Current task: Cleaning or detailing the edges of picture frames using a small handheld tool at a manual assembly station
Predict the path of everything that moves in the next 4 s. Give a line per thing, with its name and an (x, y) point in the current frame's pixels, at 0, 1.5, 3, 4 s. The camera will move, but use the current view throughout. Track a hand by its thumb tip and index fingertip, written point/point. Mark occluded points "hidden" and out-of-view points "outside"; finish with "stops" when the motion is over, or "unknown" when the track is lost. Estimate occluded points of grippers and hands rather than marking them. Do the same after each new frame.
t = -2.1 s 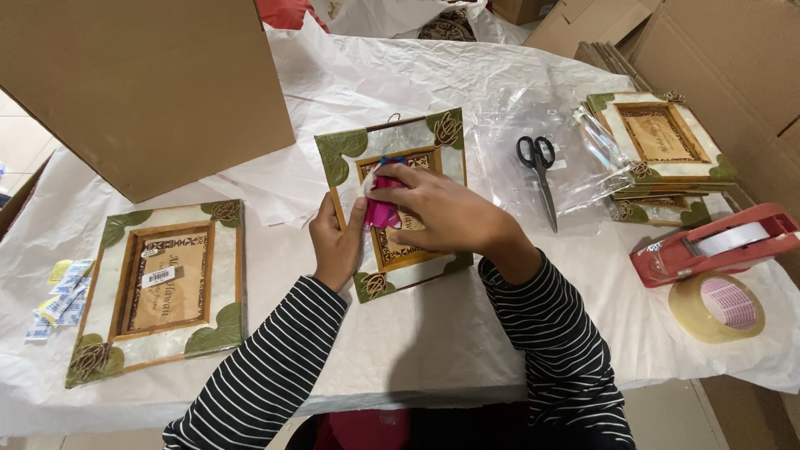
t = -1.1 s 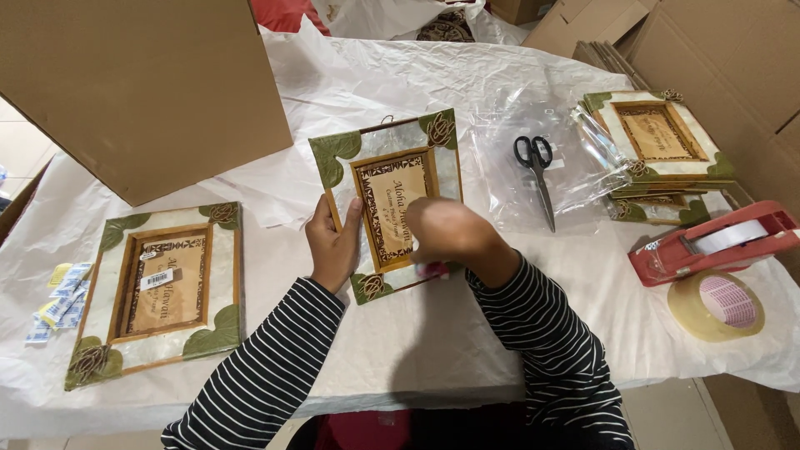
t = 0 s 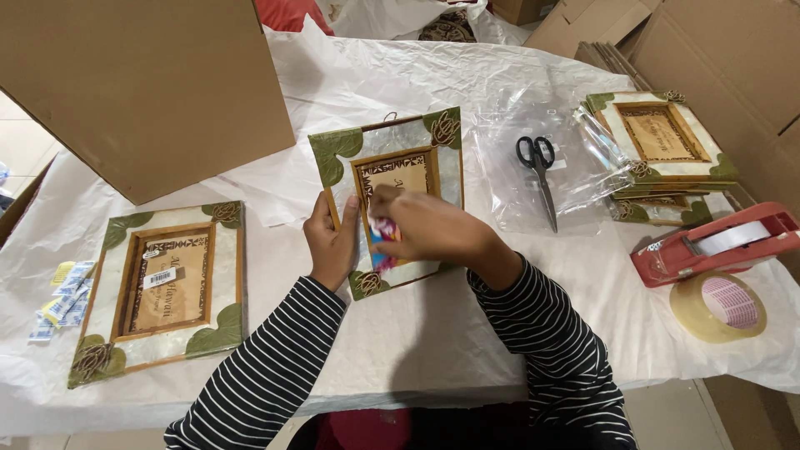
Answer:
small multicolored cloth: (384, 243) (416, 257) (373, 188) hidden
left hand: (350, 198)/(353, 201) (352, 197)/(353, 207) (345, 201)/(349, 219) (347, 199)/(352, 212)
right hand: (371, 248)/(376, 226) (411, 225)/(408, 233) (387, 186)/(382, 176) (427, 215)/(420, 219)

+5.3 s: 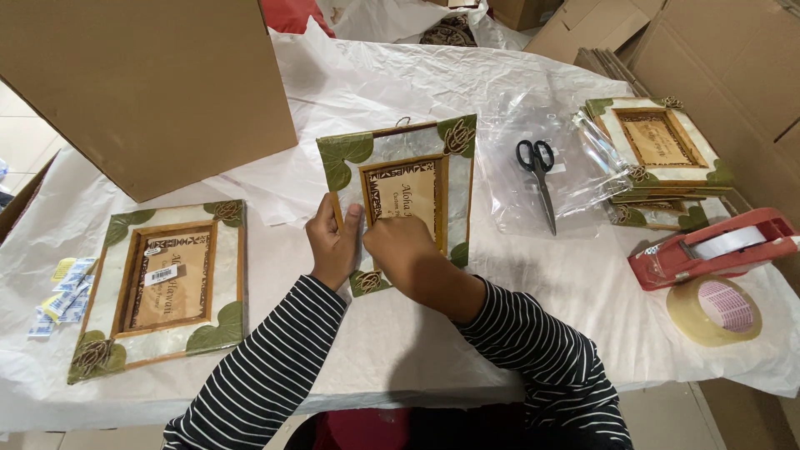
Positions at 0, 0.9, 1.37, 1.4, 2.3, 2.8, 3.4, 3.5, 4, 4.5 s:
white picture frame with green leaf corners: (404, 207) (404, 209) (401, 208) (400, 207) (416, 205) (414, 214) (413, 213) (414, 214) (421, 217) (420, 218)
small multicolored cloth: hidden (406, 188) (419, 223) (421, 221) (511, 133) (486, 166) (477, 183) (479, 184) (492, 205) (489, 208)
left hand: (352, 205)/(353, 215) (356, 202)/(355, 217) (353, 200)/(353, 214) (352, 199)/(354, 213) (391, 196)/(373, 198) (389, 205)/(369, 205) (383, 205)/(366, 198) (380, 205)/(368, 200) (379, 212)/(364, 190) (388, 213)/(366, 197)
right hand: (388, 252)/(384, 255) (421, 200)/(416, 169) (433, 214)/(432, 212) (430, 216)/(429, 217) (518, 131)/(521, 120) (475, 176)/(484, 166) (473, 188)/(473, 194) (472, 187)/(474, 196) (472, 199)/(486, 210) (469, 201)/(486, 214)

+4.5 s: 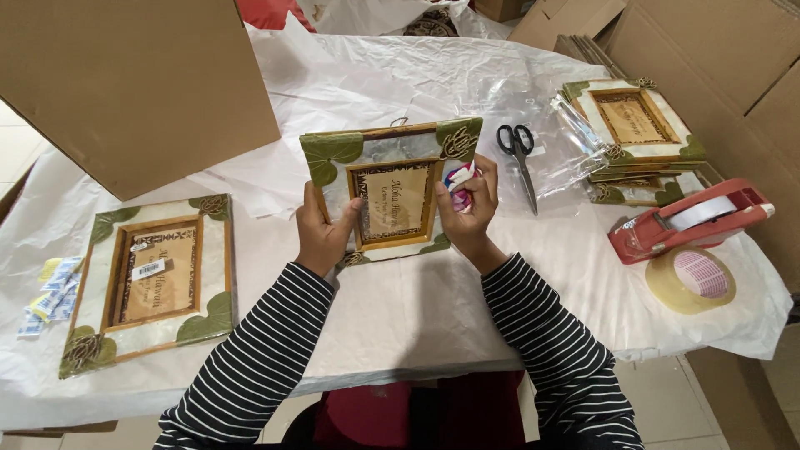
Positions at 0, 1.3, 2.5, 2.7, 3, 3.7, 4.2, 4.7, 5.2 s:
left hand: (363, 197)/(340, 182) (345, 194)/(335, 185) (345, 196)/(288, 171) (346, 199)/(317, 169) (350, 197)/(338, 171) (351, 200)/(289, 173) (349, 196)/(321, 173) (338, 195)/(311, 171) (338, 197)/(311, 173)
right hand: (440, 181)/(458, 193) (442, 185)/(458, 203) (445, 189)/(475, 176) (445, 190)/(473, 175) (441, 190)/(467, 175) (429, 203)/(431, 178) (439, 209)/(470, 171) (435, 186)/(447, 181) (443, 189)/(457, 184)

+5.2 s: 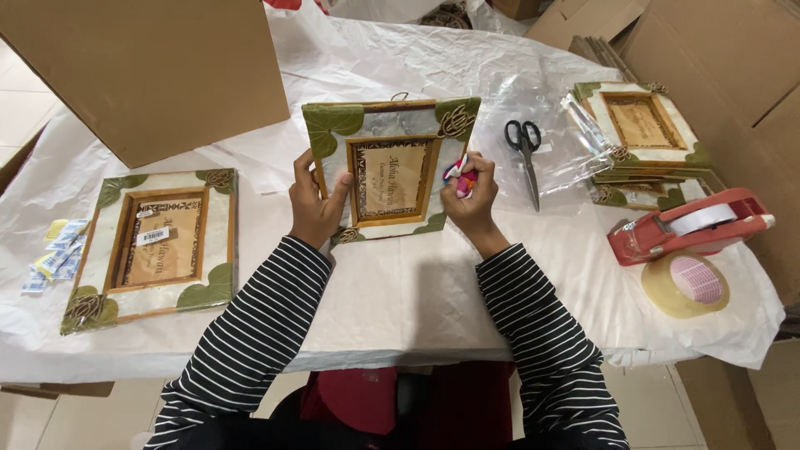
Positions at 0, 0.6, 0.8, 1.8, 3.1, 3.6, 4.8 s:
small multicolored cloth: (461, 177) (462, 173) (468, 167) (453, 178) (445, 182) (477, 164) (467, 174)
right hand: (450, 177)/(464, 173) (452, 171)/(466, 168) (462, 164)/(472, 164) (442, 176)/(453, 177) (425, 181)/(447, 188) (462, 160)/(479, 160) (454, 173)/(466, 167)

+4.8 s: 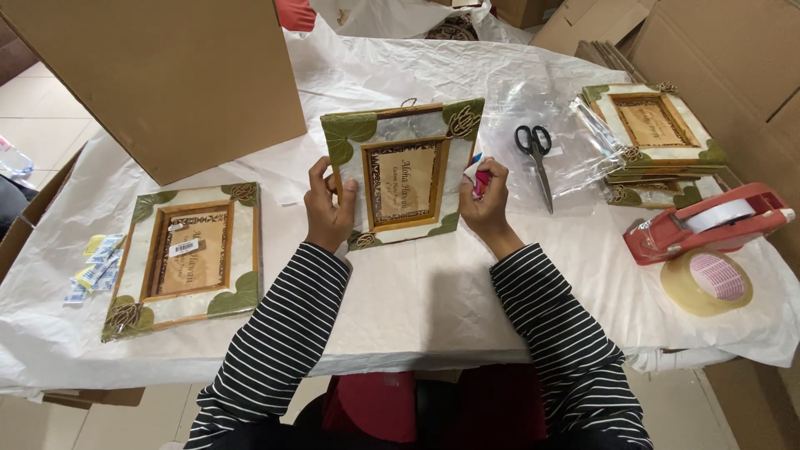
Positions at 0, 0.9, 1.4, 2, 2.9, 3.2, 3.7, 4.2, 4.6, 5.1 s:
small multicolored cloth: (479, 177) (464, 188) (470, 178) (479, 173) (475, 174) (475, 176) (475, 176) (475, 175) (476, 174) (467, 176)
right hand: (466, 177)/(478, 171) (451, 186)/(456, 184) (461, 173)/(468, 168) (470, 166)/(477, 161) (464, 163)/(471, 163) (464, 164)/(469, 167) (465, 166)/(469, 167) (468, 167)/(469, 167) (465, 165)/(471, 165) (464, 168)/(458, 161)

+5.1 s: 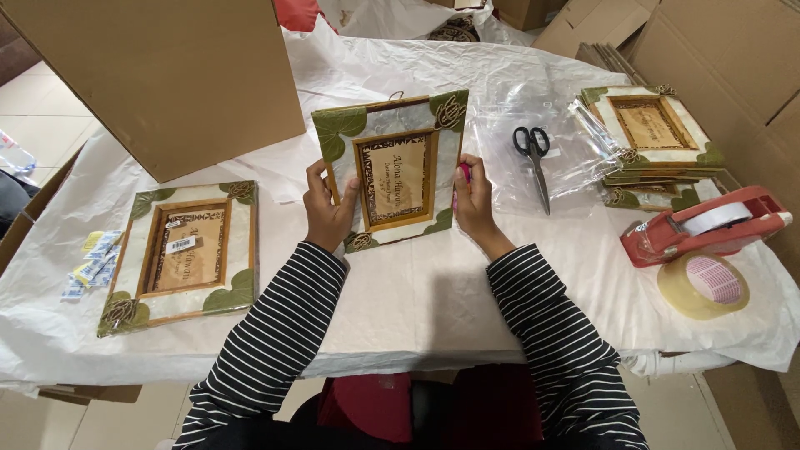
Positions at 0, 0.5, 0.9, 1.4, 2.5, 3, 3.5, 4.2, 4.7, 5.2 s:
left hand: (355, 179)/(337, 158) (358, 178)/(338, 158) (357, 178)/(338, 158) (357, 178)/(338, 158) (358, 184)/(333, 162) (360, 186)/(336, 161) (360, 184)/(350, 171) (358, 183)/(351, 173) (346, 180)/(341, 192) (346, 180)/(339, 195)
right hand: (461, 168)/(455, 161) (468, 173)/(465, 138) (463, 168)/(456, 150) (463, 170)/(456, 153) (461, 175)/(477, 151) (464, 173)/(479, 147) (470, 177)/(482, 153) (471, 179)/(485, 158) (469, 177)/(480, 158) (466, 176)/(476, 159)

